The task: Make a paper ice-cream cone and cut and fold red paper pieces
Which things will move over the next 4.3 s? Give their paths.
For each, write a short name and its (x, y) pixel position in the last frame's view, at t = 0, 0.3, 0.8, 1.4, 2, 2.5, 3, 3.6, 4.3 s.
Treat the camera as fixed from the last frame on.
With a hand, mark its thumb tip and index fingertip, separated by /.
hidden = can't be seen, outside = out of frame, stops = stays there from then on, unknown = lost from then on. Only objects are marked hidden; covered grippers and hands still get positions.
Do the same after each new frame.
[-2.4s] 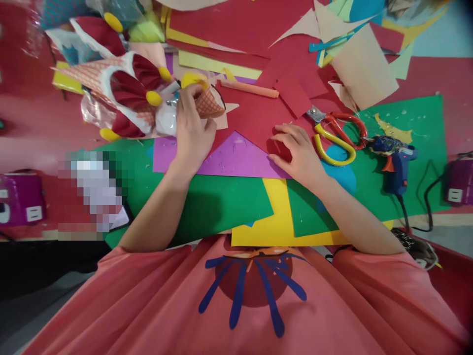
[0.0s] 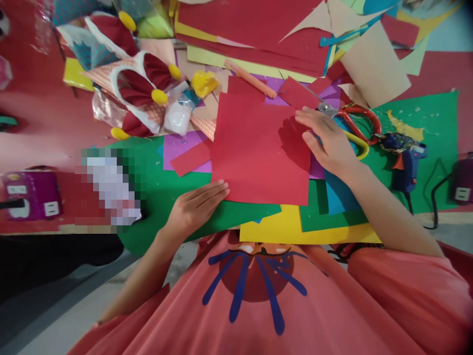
checkered paper ice-cream cone: (206, 127) (206, 127) (209, 133) (199, 141) stops
red paper sheet: (260, 146) (267, 144) (265, 153) (267, 152) (268, 154) stops
left hand: (219, 198)/(236, 188) (229, 197)/(242, 190) (213, 141)/(204, 103) (268, 197)/(259, 157) (262, 199)/(263, 165) (260, 187)/(262, 171) (265, 208)/(269, 172) (247, 208)/(257, 178) (239, 208)/(246, 177)
right hand: (299, 141)/(285, 121) (291, 199)/(273, 176) (299, 192)/(278, 181) (288, 160)/(268, 175) (277, 208)/(271, 173) (276, 154)/(271, 148) (323, 167)/(324, 136) (291, 199)/(289, 170) (300, 184)/(297, 162)

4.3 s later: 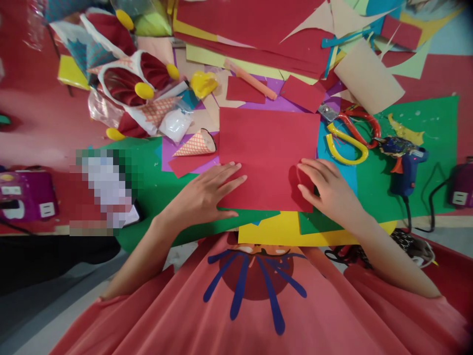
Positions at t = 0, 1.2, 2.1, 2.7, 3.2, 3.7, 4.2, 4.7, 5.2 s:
red paper sheet: (268, 159) (270, 142) (271, 142) (269, 143) (267, 144) stops
left hand: (237, 210)/(245, 179) (259, 193)/(274, 179) (270, 186)/(273, 157) (274, 187)/(271, 158) (272, 187)/(269, 158) (268, 189)/(267, 162) (266, 184)/(265, 159) (271, 180)/(267, 152) (270, 180)/(268, 152)
right hand: (299, 186)/(296, 165) (314, 159)/(330, 177) (316, 161)/(313, 170) (281, 177)/(273, 158) (281, 173)/(275, 154) (282, 176)/(280, 149) (282, 176)/(279, 149) (282, 175)/(279, 148) (282, 184)/(278, 159)

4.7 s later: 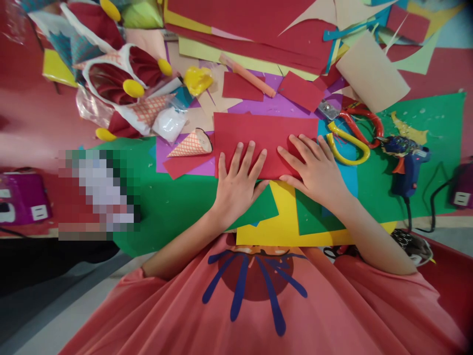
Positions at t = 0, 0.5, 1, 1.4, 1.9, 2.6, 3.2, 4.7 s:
left hand: (269, 181)/(265, 152) (269, 181)/(266, 151) (269, 180)/(266, 150) (263, 176)/(269, 151) (264, 176)/(268, 151) (265, 182)/(278, 171) (234, 201)/(239, 178) (222, 198)/(223, 178)
right hand: (280, 176)/(277, 148) (280, 185)/(277, 159) (275, 195)/(270, 169) (275, 194)/(268, 171) (275, 196)/(266, 178) (301, 197)/(298, 178) (303, 196)/(296, 180) (314, 195)/(306, 181)

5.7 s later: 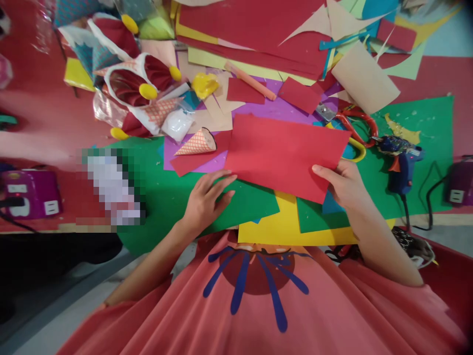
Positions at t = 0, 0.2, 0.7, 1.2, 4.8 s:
red paper sheet: (285, 155) (293, 118) (282, 122) (293, 116) (215, 68)
left hand: (231, 190)/(236, 178) (255, 185)/(263, 171) (256, 122)/(261, 115) (264, 133)/(256, 98) (220, 132)/(216, 114)
right hand: (313, 166)/(311, 160) (321, 160)/(325, 157) (327, 143)/(314, 142) (307, 117)/(304, 117) unknown

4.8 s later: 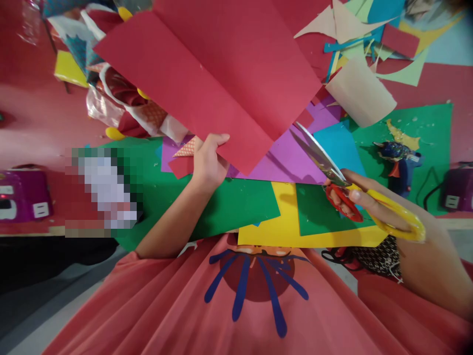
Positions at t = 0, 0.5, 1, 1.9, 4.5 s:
red paper sheet: (218, 69) (214, 67) (225, 73) (233, 78) (257, 109)
scissors with red and yellow handles: hidden (332, 185) (328, 186) (319, 188) hidden
left hand: (221, 135)/(217, 116) (219, 134)/(210, 107) (222, 138)/(211, 110) (229, 142)/(223, 135) (246, 153)/(239, 139)

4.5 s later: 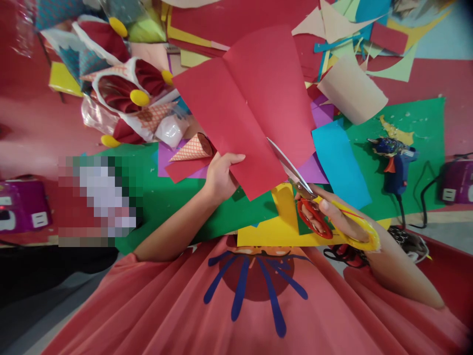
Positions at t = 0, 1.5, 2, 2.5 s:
left hand: (241, 155)/(234, 141) (222, 141)/(228, 129) unknown

